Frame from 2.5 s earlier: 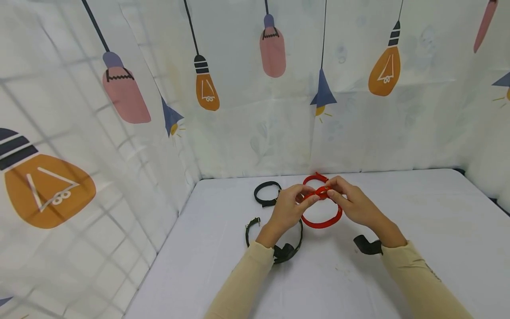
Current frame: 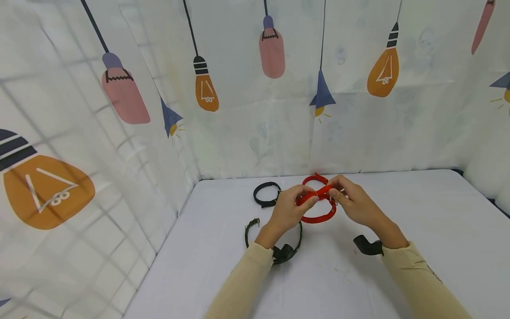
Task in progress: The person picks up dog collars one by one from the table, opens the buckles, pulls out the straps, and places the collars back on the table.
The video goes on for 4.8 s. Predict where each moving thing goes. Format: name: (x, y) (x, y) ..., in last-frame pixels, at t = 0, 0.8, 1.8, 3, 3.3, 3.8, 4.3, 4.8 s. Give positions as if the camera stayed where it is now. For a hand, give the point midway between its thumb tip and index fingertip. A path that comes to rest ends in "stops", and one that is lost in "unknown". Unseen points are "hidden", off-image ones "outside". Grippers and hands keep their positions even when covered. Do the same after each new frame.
red dog collar: (317, 207) (315, 209) (315, 212) (318, 206) (318, 202) (320, 196) (317, 199) (317, 204)

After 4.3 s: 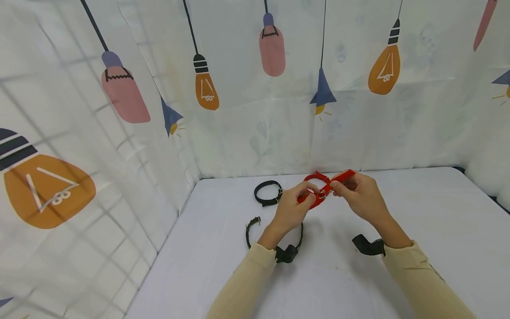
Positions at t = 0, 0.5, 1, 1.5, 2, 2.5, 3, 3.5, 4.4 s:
left hand: (309, 195) (310, 200) (311, 198) (312, 203) (311, 195) (305, 192) (303, 191) (294, 182) (299, 186)
right hand: (326, 184) (324, 187) (325, 187) (323, 190) (322, 192) (321, 193) (322, 192) (324, 191) (320, 195)

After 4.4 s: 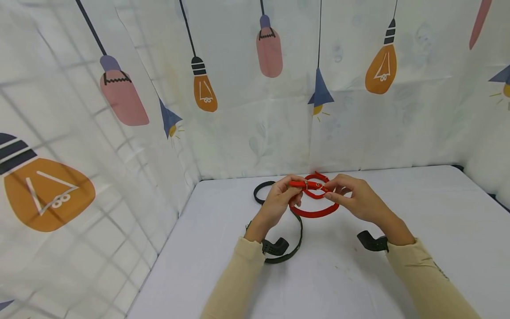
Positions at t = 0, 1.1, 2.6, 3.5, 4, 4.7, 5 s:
red dog collar: (314, 200) (314, 201) (311, 194) (321, 200) (327, 204) (338, 218) (340, 223)
left hand: (298, 187) (296, 185) (272, 174) (288, 180) (292, 186) (305, 201) (307, 205)
right hand: (319, 195) (320, 197) (336, 186) (344, 181) (351, 182) (356, 195) (357, 200)

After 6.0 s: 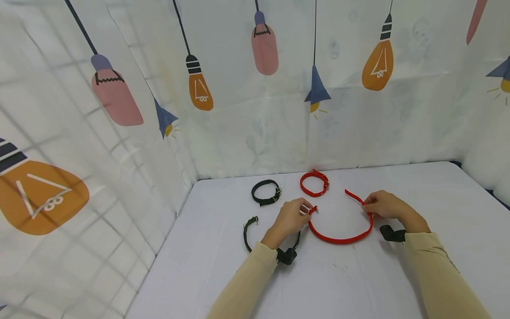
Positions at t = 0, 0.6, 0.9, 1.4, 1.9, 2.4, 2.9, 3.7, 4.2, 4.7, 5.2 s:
red dog collar: (314, 183) (314, 183) (314, 183) (314, 183) (314, 184) (313, 184) (313, 178) (316, 189) (317, 193) stops
left hand: (306, 214) (302, 208) (292, 194) (292, 179) (295, 184) (297, 190) (294, 177) (298, 186) (299, 191) stops
right hand: (360, 210) (360, 203) (350, 195) (325, 190) (320, 192) (320, 189) (321, 179) (324, 184) (316, 185) (321, 188) (322, 186)

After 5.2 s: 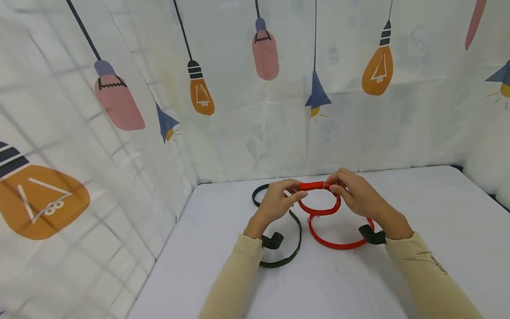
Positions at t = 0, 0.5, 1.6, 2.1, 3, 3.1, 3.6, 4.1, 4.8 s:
left hand: (300, 194) (298, 190) (310, 194) (306, 192) (307, 196) (307, 197) (307, 198) (312, 199) (308, 195)
right hand: (323, 190) (324, 183) (313, 194) (315, 188) (322, 181) (321, 181) (325, 182) (321, 185) (324, 178)

